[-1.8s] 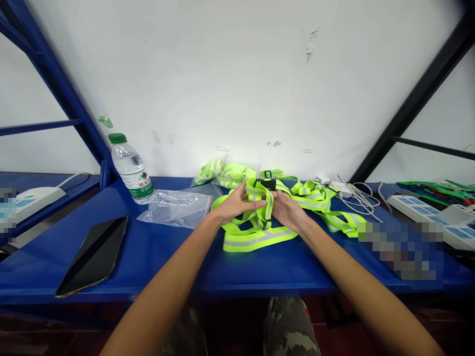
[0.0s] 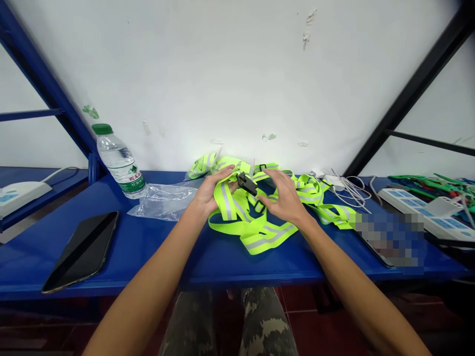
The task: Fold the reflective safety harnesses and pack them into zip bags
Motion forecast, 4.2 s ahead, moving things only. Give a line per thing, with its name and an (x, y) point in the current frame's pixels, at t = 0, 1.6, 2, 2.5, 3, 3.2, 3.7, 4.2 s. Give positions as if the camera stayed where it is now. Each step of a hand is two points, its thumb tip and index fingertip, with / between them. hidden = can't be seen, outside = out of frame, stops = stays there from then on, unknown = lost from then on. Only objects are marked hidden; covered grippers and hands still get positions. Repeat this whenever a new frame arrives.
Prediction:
neon yellow reflective harness: (251, 213) (256, 180) (243, 193) (259, 179) (253, 190) (248, 206) (250, 198) (259, 199)
left hand: (234, 173)/(235, 167) (216, 168)/(216, 162) (220, 166)/(221, 166) (222, 166)/(213, 166) (215, 170)/(220, 171) (221, 172)/(222, 176) (216, 167)/(215, 163) (200, 157)/(203, 162)

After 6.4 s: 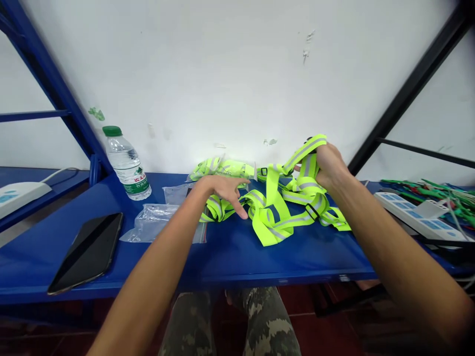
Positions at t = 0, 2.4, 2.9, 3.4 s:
neon yellow reflective harness: (275, 201) (282, 197) (286, 201) (264, 203)
left hand: (248, 197)/(247, 180) (261, 144)/(271, 129) (298, 190)/(285, 158) (252, 161)/(254, 156)
right hand: (303, 146)/(302, 146) (283, 187)/(289, 184) unknown

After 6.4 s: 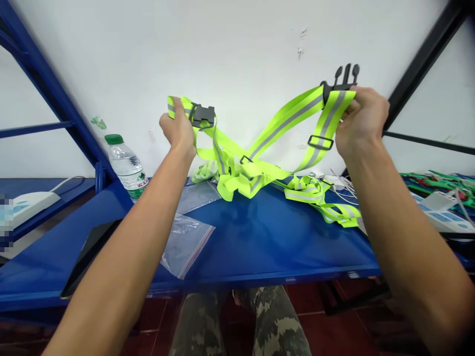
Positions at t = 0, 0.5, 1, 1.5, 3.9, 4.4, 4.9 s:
neon yellow reflective harness: (249, 168) (253, 174) (257, 191) (252, 199) (261, 194) (262, 193) (269, 188)
right hand: (338, 104)/(341, 101) (414, 119)/(411, 116) (292, 147)/(291, 149) (261, 176)/(263, 180) (312, 203)/(327, 203) (324, 175)/(324, 179) (327, 162)/(331, 169)

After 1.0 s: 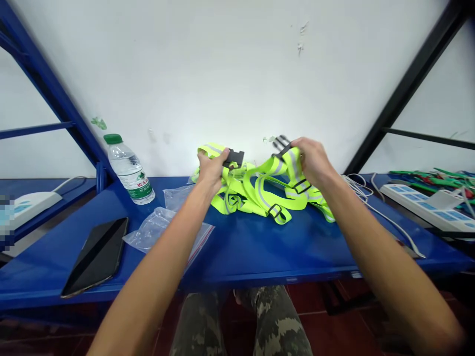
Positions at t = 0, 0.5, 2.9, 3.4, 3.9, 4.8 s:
neon yellow reflective harness: (256, 190) (252, 198) (261, 193) (261, 192) (268, 187) (262, 198)
left hand: (231, 150)/(215, 149) (239, 166)/(229, 162) (211, 161)/(214, 164) (207, 178)/(210, 164) (209, 158)/(202, 157) (243, 156)/(244, 149)
right hand: (291, 145)/(291, 147) (260, 175)/(262, 179) (312, 202)/(328, 202) (325, 173)/(324, 177) (327, 160)/(331, 167) (243, 174)/(249, 168)

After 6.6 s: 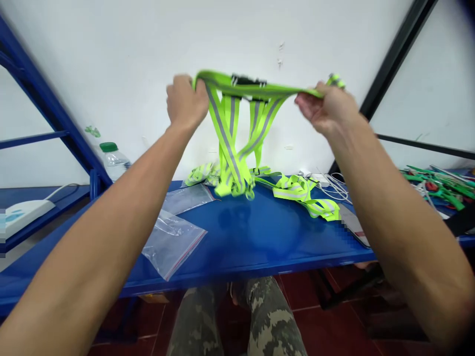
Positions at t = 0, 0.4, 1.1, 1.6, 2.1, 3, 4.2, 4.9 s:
neon yellow reflective harness: (243, 124) (243, 191) (242, 199) (240, 199) (236, 196) (237, 197) (238, 192) (243, 202)
left hand: (201, 87)/(198, 95) (214, 215)/(201, 210) (257, 227)/(254, 216) (259, 220)/(253, 223) (253, 224)/(248, 204) (231, 228)/(235, 218) (255, 223)/(256, 213) (263, 241)/(264, 228)
right hand: (320, 89)/(316, 90) (292, 181)/(293, 184) (279, 219)/(285, 207) (276, 216)/(273, 204) (264, 212)/(254, 212) (244, 227)/(243, 224) (259, 234)/(249, 233) unknown

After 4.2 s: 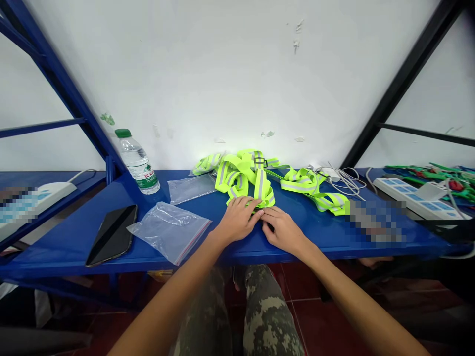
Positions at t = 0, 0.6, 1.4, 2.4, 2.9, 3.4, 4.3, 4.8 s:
neon yellow reflective harness: (245, 182) (249, 192) (255, 190) (253, 201) (253, 201) (257, 207) (257, 198) (258, 198)
left hand: (260, 213)/(262, 204) (268, 230)/(269, 218) (268, 238)/(270, 224) (273, 245)/(268, 225) (273, 245)/(269, 226) (272, 250)/(268, 229) (271, 232)/(267, 218) (269, 226)/(268, 217)

